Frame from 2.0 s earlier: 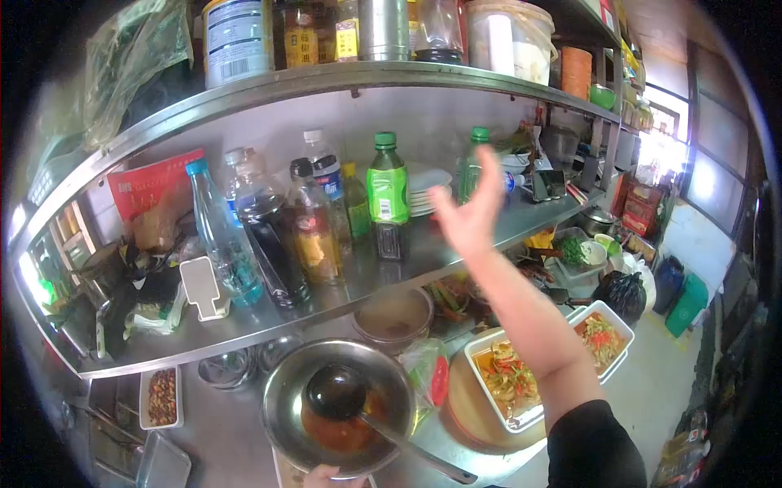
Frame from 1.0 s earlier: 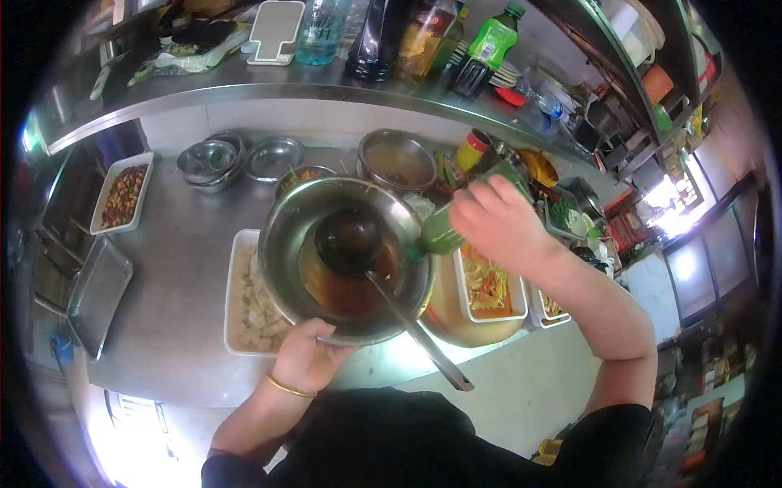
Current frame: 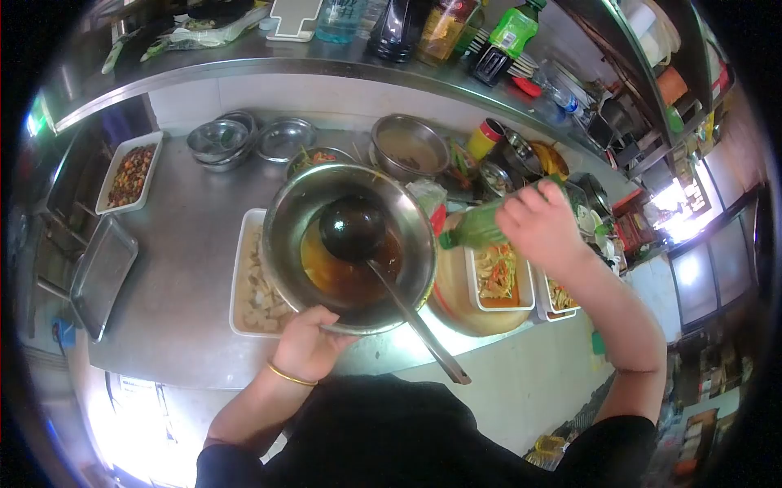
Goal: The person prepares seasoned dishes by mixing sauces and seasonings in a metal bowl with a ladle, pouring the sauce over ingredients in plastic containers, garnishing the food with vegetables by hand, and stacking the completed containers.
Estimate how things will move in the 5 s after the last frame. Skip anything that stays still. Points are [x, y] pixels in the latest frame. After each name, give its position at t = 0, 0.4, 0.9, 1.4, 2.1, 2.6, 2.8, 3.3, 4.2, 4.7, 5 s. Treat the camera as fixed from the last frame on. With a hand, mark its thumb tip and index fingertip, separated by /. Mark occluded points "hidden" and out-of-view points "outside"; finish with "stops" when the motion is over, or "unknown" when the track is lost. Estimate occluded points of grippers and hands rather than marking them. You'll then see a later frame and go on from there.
large steel mixing bowl: [349, 248] [357, 248] [380, 245] [401, 243] [397, 292] [400, 305] stops
steel ladle: [389, 288] [389, 288] [389, 288] [389, 288] [389, 288] [421, 314] [440, 311] [417, 319] [399, 333] [417, 334] [431, 316]
green plastic bottle without label: [499, 218] [500, 224] [522, 227] [573, 158] [547, 83] stops
white container for peanuts and diced vegetables: [129, 174] [129, 174] [129, 174] [129, 174] [129, 174] [129, 174] [129, 174] [123, 175] [128, 185] [256, 259] [343, 276]
left hand: [332, 315]/[343, 296] [341, 312]/[356, 295] [368, 306]/[377, 285] [391, 304]/[401, 287] [387, 341]/[392, 338] [360, 363]/[358, 358] [240, 319]/[244, 309] [131, 196]/[133, 200] [109, 210]/[116, 203] [194, 304]/[206, 278] [309, 329]/[300, 289]
right hand: [516, 222]/[512, 217] [517, 230]/[513, 226] [538, 230]/[536, 225] [577, 177]/[571, 150] [476, 299]/[469, 257] [454, 360]/[446, 332] [452, 359]/[450, 332] [398, 366]/[410, 352] [395, 389]/[405, 370] [439, 380]/[441, 359] [460, 366]/[463, 349]

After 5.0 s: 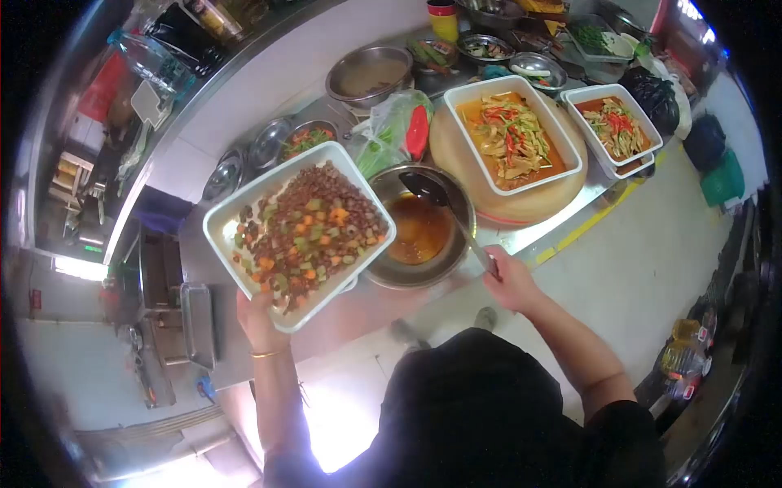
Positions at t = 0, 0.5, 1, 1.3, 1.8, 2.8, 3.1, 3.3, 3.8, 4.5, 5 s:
large steel mixing bowl: [417, 226] [417, 226] [417, 226] [417, 226] [417, 226] [417, 226] [406, 227] [406, 227] [394, 233] [384, 230] [351, 230]
steel ladle: [459, 224] [459, 223] [446, 224] [438, 226] [457, 239] [457, 239] [432, 216] [461, 232] [427, 219] [412, 226] [416, 220]
white container for peanuts and diced vegetables: [299, 234] [331, 200] [326, 209] [303, 209] [489, 123] [510, 124] stops
left hand: [272, 292]/[261, 263] [294, 268]/[273, 238] [262, 282]/[252, 267] [269, 273]/[255, 252] [432, 167]/[421, 146] [374, 263]/[346, 273] [432, 276]/[429, 266] [427, 272]/[426, 260] [415, 293]/[407, 274] [401, 290]/[394, 274] [379, 284]/[374, 269]
right hand: [489, 275]/[488, 253] [490, 269]/[489, 247] [484, 262]/[475, 242] [463, 249]/[457, 221] [566, 144]/[564, 119] [535, 212]/[516, 194] [481, 245]/[459, 224] [525, 238]/[498, 228] [493, 227]/[465, 220] [476, 234]/[447, 225] [478, 219]/[451, 213]

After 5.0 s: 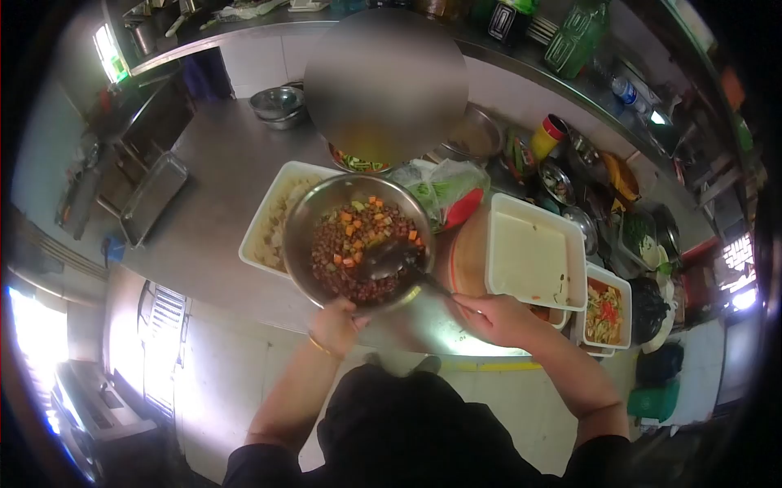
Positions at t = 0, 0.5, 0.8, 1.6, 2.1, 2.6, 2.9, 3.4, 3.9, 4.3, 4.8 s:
large steel mixing bowl: [358, 242] [385, 247] [389, 245] [401, 234] [504, 200] [549, 191] [549, 200] [553, 184] [551, 198] [555, 192] [416, 284]
steel ladle: [425, 281] [419, 278] [418, 267] [452, 272] [563, 274] [582, 294] [578, 296] [612, 271] [585, 278] [596, 296] [463, 303]
left hand: [349, 303]/[352, 288] [361, 311]/[362, 290] [360, 304]/[359, 279] [379, 294]/[377, 271] [460, 260]/[453, 220] [512, 219]/[512, 196] [514, 214]/[515, 196] [524, 203]/[528, 191] [523, 219]/[517, 178] [528, 220]/[527, 188] [401, 348]/[402, 330]
right hand: [474, 316]/[456, 296] [468, 318]/[449, 298] [469, 311]/[450, 289] [499, 316]/[482, 291] [579, 346]/[581, 314] [586, 352]/[587, 326] [585, 353]/[585, 327] [610, 328]/[616, 300] [592, 343]/[593, 313] [602, 352]/[603, 329] [490, 339]/[474, 328]

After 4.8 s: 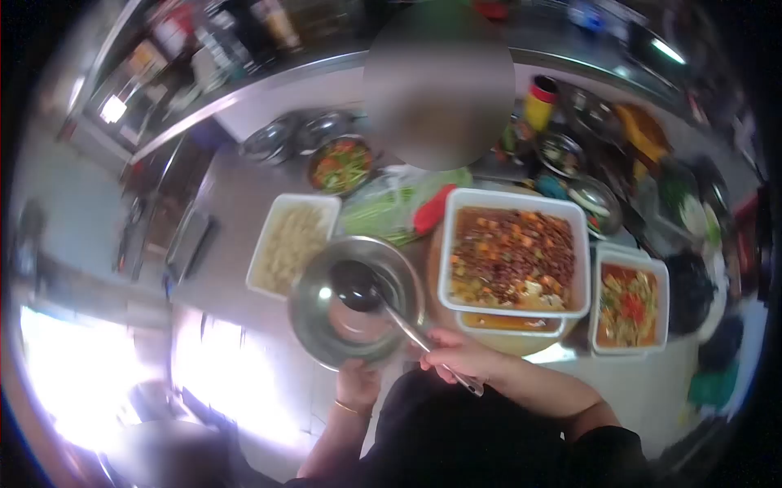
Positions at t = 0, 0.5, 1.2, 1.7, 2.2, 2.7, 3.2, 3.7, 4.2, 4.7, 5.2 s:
large steel mixing bowl: [357, 304] [355, 306] [483, 195] [460, 159] [314, 218] [332, 181] [345, 170] [314, 206] [298, 213] [286, 215] [285, 225]
steel ladle: [398, 321] [388, 300] [561, 279] [608, 279] [451, 136] [448, 144] [402, 149] [352, 164] [310, 235] stops
dark sauce bottle with bright green label: outside outside outside outside outside outside outside outside outside [282, 52] [334, 189]
left hand: [359, 360]/[363, 343] [362, 363]/[358, 346] [418, 253]/[406, 193] [425, 230]/[411, 207] [304, 269]/[313, 262] [321, 223]/[328, 215] [337, 211]/[342, 197] [307, 253]/[316, 236] [284, 265]/[301, 247] [273, 273]/[295, 258] [281, 280]/[294, 260]
right hand: [425, 360]/[414, 347] [430, 348]/[421, 329] [548, 337]/[550, 308] [575, 345]/[588, 324] [458, 150]/[461, 151] [460, 149]/[455, 152] [438, 171]/[429, 172] [386, 245]/[382, 220] [319, 172]/[312, 121] [297, 55]/[272, 29] [343, 173]/[337, 173]

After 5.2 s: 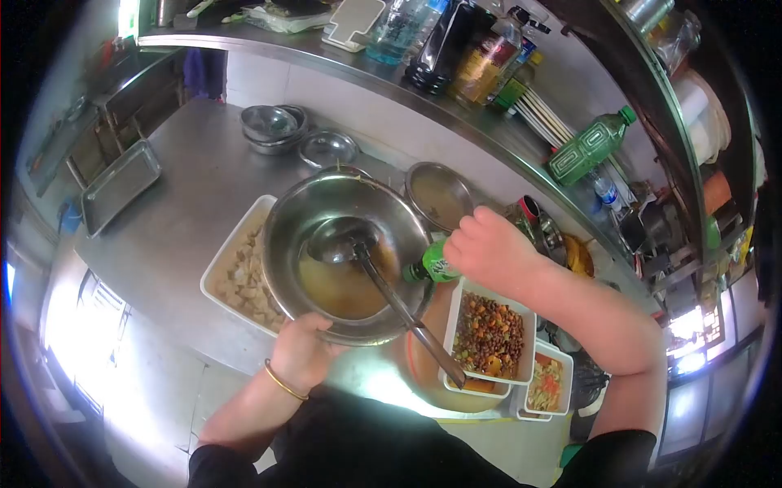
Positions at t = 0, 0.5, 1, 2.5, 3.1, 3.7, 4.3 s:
large steel mixing bowl: [347, 257] [354, 263] [363, 260] [320, 254] [329, 269] [355, 265] [378, 234]
dark sauce bottle with bright green label: [455, 257] [474, 246] [485, 248] [547, 95] stops
amber oil bottle with black cap: [487, 59] [487, 59] [487, 59] [501, 52] [503, 244] [545, 231] [518, 79]
left hand: [326, 320]/[339, 298] [329, 319]/[340, 298] [335, 313]/[353, 299] [285, 334]/[302, 307] [292, 339]/[313, 311] [320, 322]/[341, 301] [333, 289]/[356, 275]
right hand: [472, 249]/[469, 247] [486, 245]/[483, 243] [501, 248]/[501, 248] [474, 55]/[494, 58] [508, 277]/[514, 234] [558, 265]/[562, 224] [500, 83]/[517, 77]

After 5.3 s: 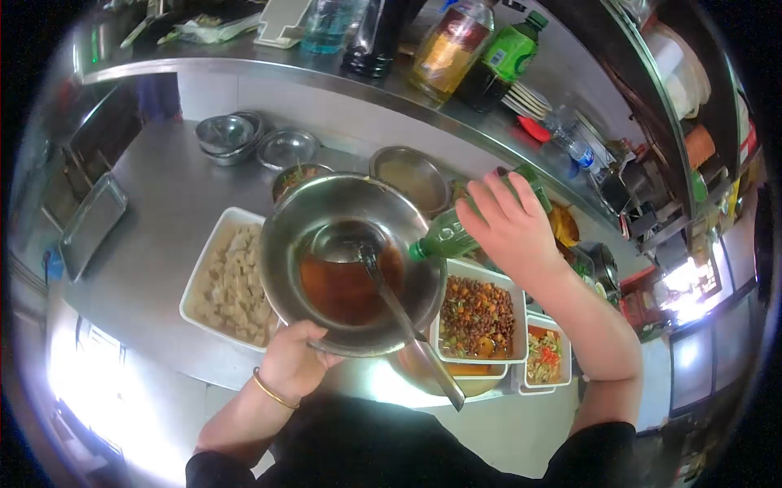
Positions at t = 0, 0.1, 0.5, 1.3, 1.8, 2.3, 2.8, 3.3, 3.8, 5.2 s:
large steel mixing bowl: [352, 265] [351, 271] [354, 276] [366, 273] [481, 281] [571, 316] [590, 303] [603, 305] [611, 318] [596, 390]
green plastic bottle without label: [477, 220] [476, 218] [495, 222] [536, 230] [585, 282] [602, 356] [639, 361] [631, 346] [608, 320] hidden
green plastic bottle without label: hidden hidden hidden hidden hidden [605, 305] [605, 305] [605, 305] [605, 305] [627, 337]
left hand: [318, 329]/[339, 307] [318, 333]/[338, 311] [321, 340]/[340, 315] [329, 331]/[347, 308] [439, 330]/[446, 299] [559, 348]/[556, 335] [587, 330]/[584, 322] [607, 336]/[602, 326] [620, 347]/[608, 337] [595, 421]/[590, 407]
right hand: [483, 224]/[472, 204] [484, 223]/[472, 202] [499, 230]/[488, 210] [543, 242]/[536, 224] [575, 297]/[577, 279] [596, 368]/[603, 353] [633, 361]/[641, 362] [627, 343]/[632, 347] [607, 323]/[611, 319] [627, 340]/[634, 332]

